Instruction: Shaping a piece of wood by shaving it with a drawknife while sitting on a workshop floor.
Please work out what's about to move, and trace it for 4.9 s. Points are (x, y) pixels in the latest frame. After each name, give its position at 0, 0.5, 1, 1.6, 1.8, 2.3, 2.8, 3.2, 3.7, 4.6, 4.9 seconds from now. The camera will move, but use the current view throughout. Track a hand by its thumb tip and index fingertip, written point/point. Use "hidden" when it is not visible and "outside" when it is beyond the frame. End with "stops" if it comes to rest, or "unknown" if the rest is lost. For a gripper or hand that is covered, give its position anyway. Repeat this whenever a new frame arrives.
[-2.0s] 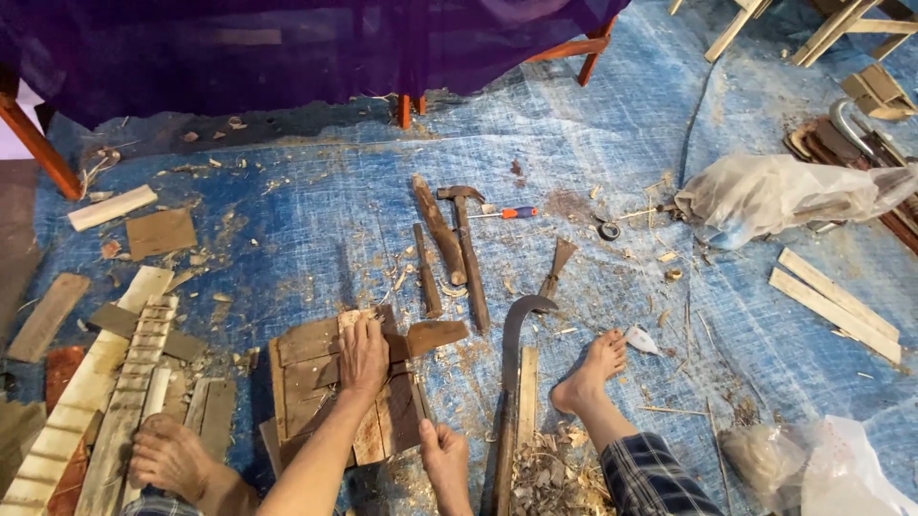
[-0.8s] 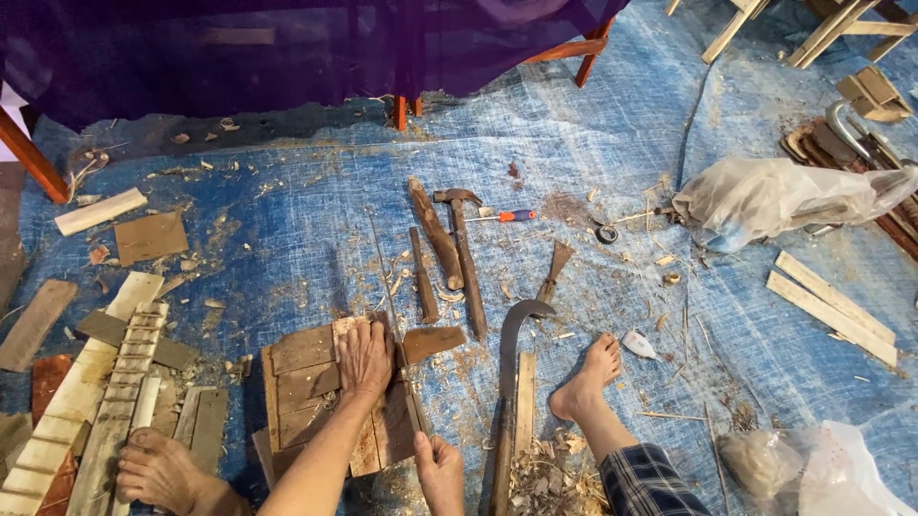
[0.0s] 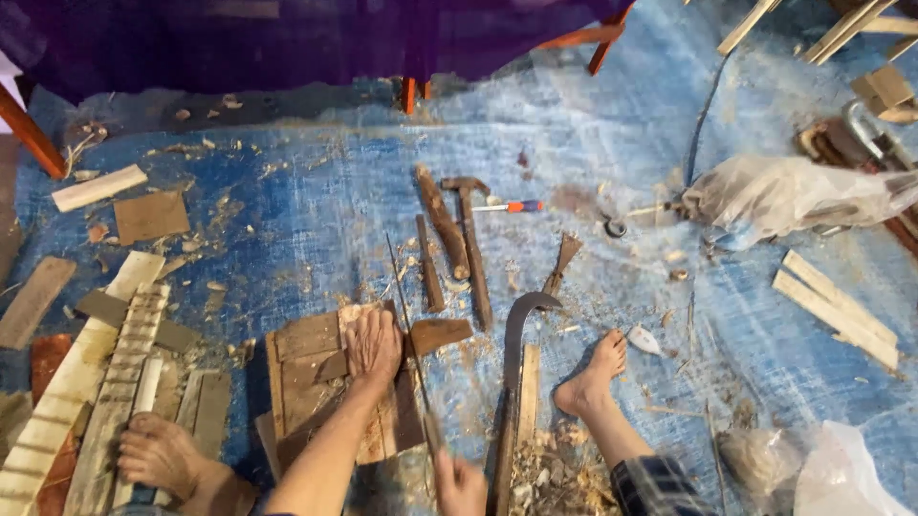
hand saw with wooden handle: (416, 358) (410, 327) (414, 357) (410, 329) (408, 349) (413, 362) (402, 337) (408, 361) (406, 360) (394, 330) (397, 331)
right hand: (442, 456)/(439, 481) (433, 400)/(432, 435) (442, 453)/(445, 487) (435, 414)/(433, 450) (435, 452)/(434, 482) (443, 470)/(438, 498) (436, 424)/(434, 463) (443, 462)/(444, 497) (441, 454)/(438, 480) (418, 432)/(423, 461) (422, 416)/(424, 447)

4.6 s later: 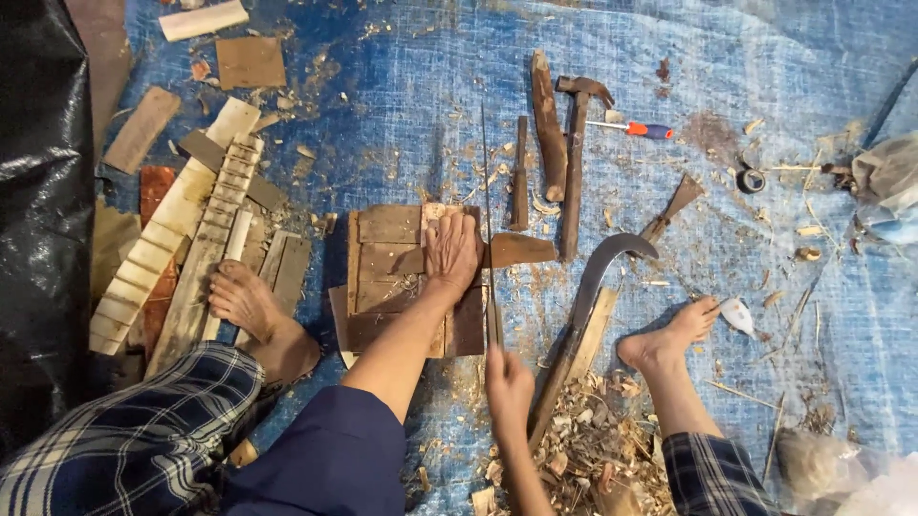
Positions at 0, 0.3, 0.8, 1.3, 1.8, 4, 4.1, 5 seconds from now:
hand saw with wooden handle: (489, 244) (492, 246) (491, 248) (494, 277) (493, 256) (492, 284) (495, 265) (497, 235)
right hand: (493, 349)/(491, 376) (500, 335)/(495, 364) (496, 356)/(494, 382) (500, 386)/(498, 415) (499, 362)/(498, 389) (627, 333)/(594, 343) (691, 292)/(698, 335) (668, 303)/(688, 331)

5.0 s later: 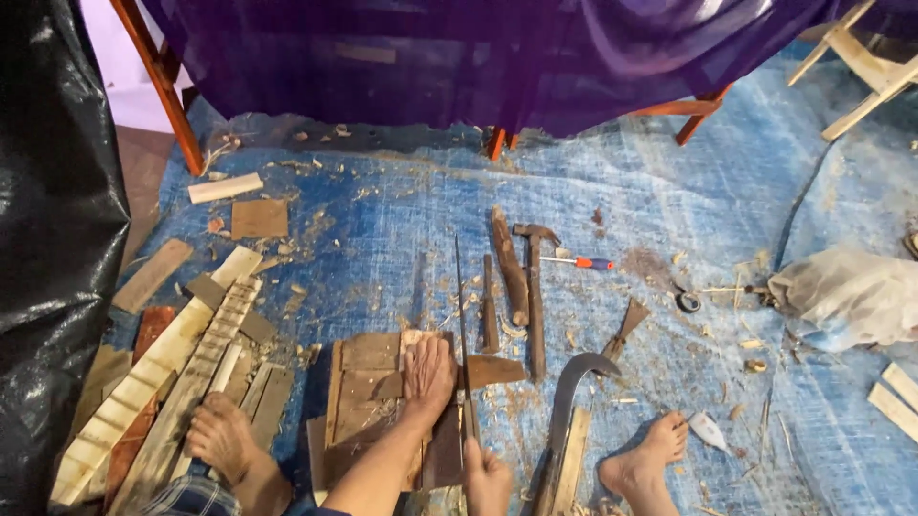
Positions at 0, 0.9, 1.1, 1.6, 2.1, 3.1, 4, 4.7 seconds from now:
hand saw with wooden handle: (465, 355) (463, 393) (464, 364) (462, 353) (464, 404) (462, 363) stops
right hand: (627, 408)/(653, 435) (639, 407)/(656, 427) (639, 400)/(658, 422) (636, 405)/(661, 430) (672, 411)/(677, 428) (660, 393)/(671, 433) (639, 391)/(663, 434) (648, 393)/(665, 436)

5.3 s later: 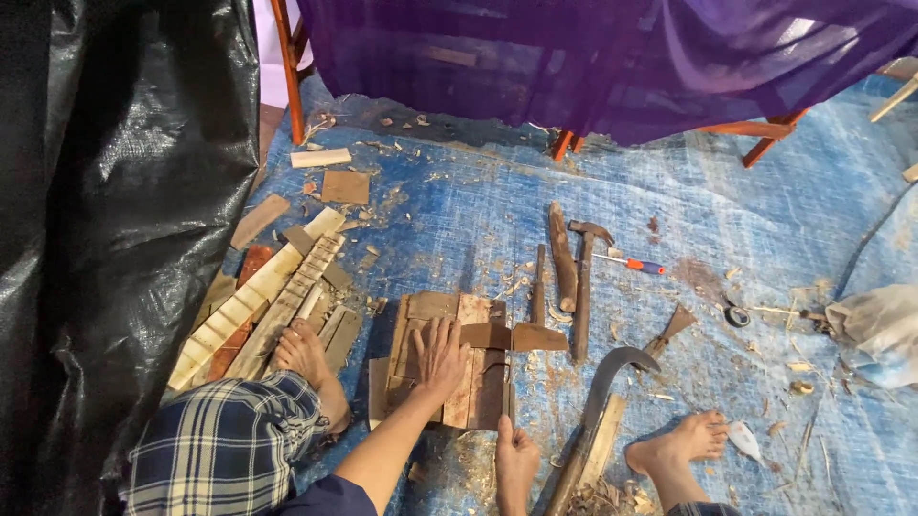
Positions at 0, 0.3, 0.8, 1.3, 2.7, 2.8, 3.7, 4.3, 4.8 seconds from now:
hand saw with wooden handle: (508, 358) (499, 357) (496, 353) (499, 340) (498, 322) (496, 342) (499, 330) (499, 320) (496, 346)
left hand: (468, 344)/(457, 320) (471, 351)/(464, 322) (476, 353)/(471, 319) (472, 333)/(470, 329) (470, 316)/(473, 313) (471, 313)/(472, 312) (472, 318)/(472, 316) (473, 315)/(469, 308) (470, 310)/(467, 308)
right hand: (505, 421)/(501, 448) (495, 421)/(491, 451) (491, 421)/(486, 447) (494, 420)/(492, 444) (503, 399)/(493, 426) (496, 439)/(487, 463) (501, 402)/(490, 431) (500, 393)/(489, 423) (501, 433)/(491, 459)

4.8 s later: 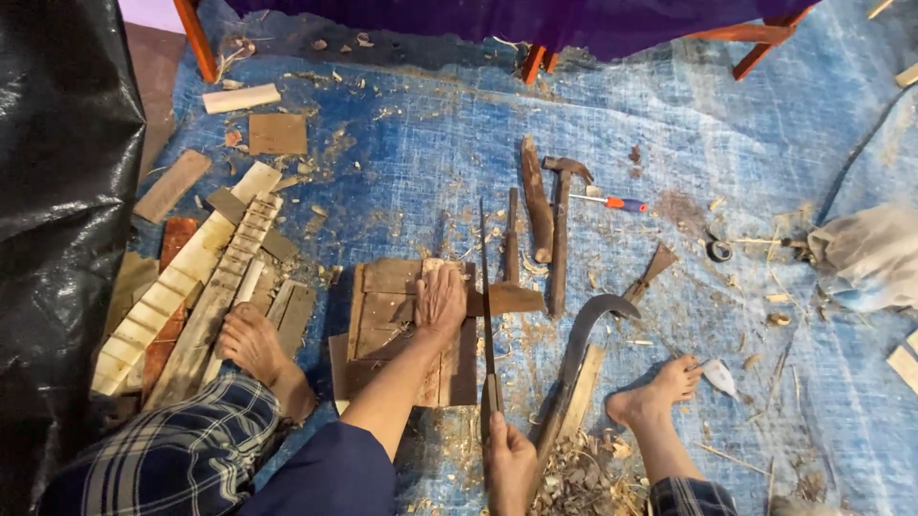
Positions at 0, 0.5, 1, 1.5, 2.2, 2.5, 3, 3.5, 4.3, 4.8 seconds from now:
hand saw with wooden handle: (488, 322) (490, 325) (490, 326) (491, 327) (489, 303) (493, 288) (488, 321) stops
left hand: (458, 279)/(455, 277) (468, 285)/(457, 283) (469, 278)/(459, 282) (472, 285)/(466, 285) stops
right hand: (496, 418)/(486, 446) (497, 418)/(488, 439) (491, 422)/(483, 451) (495, 417)/(484, 436) (492, 401)/(485, 428) (494, 376)/(484, 403) (656, 349)/(682, 390) (691, 345)/(692, 383) (673, 340)/(688, 387) (492, 430)/(484, 462)

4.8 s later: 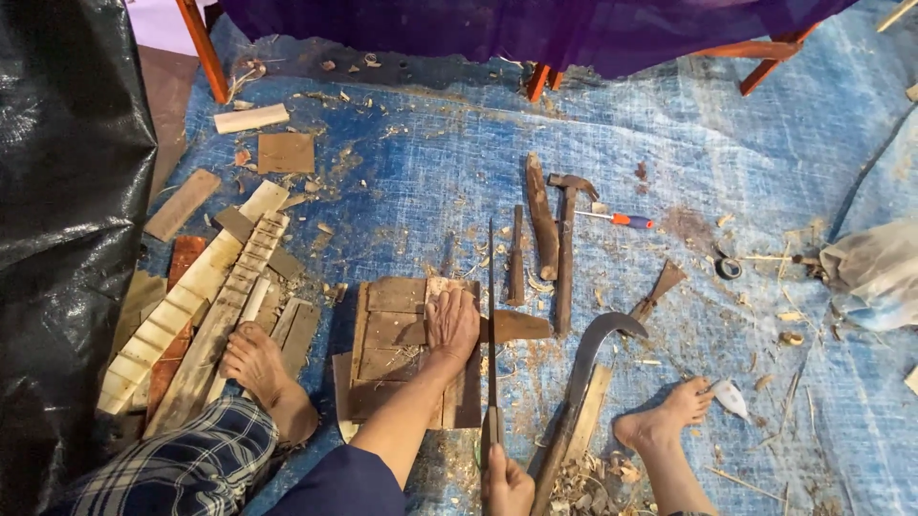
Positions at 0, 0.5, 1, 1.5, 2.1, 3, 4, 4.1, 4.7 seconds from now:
hand saw with wooden handle: (492, 347) (494, 349) (493, 323) (493, 310) (494, 320) (492, 332) (486, 317) (490, 345) (495, 317)
left hand: (468, 302)/(468, 305) (467, 302)/(468, 308) (470, 299)/(467, 303) (471, 299)/(468, 300) (472, 298)/(465, 293) (468, 307)/(462, 277) (464, 306)/(458, 300) (467, 307)/(462, 294) (473, 313)/(467, 307)
right hand: (497, 451)/(489, 484) (503, 439)/(495, 471) (501, 409)/(495, 436) (499, 398)/(491, 429) (503, 416)/(494, 443) (498, 427)/(494, 457) (495, 414)/(488, 451) (500, 447)/(489, 481) (503, 402)/(491, 432)

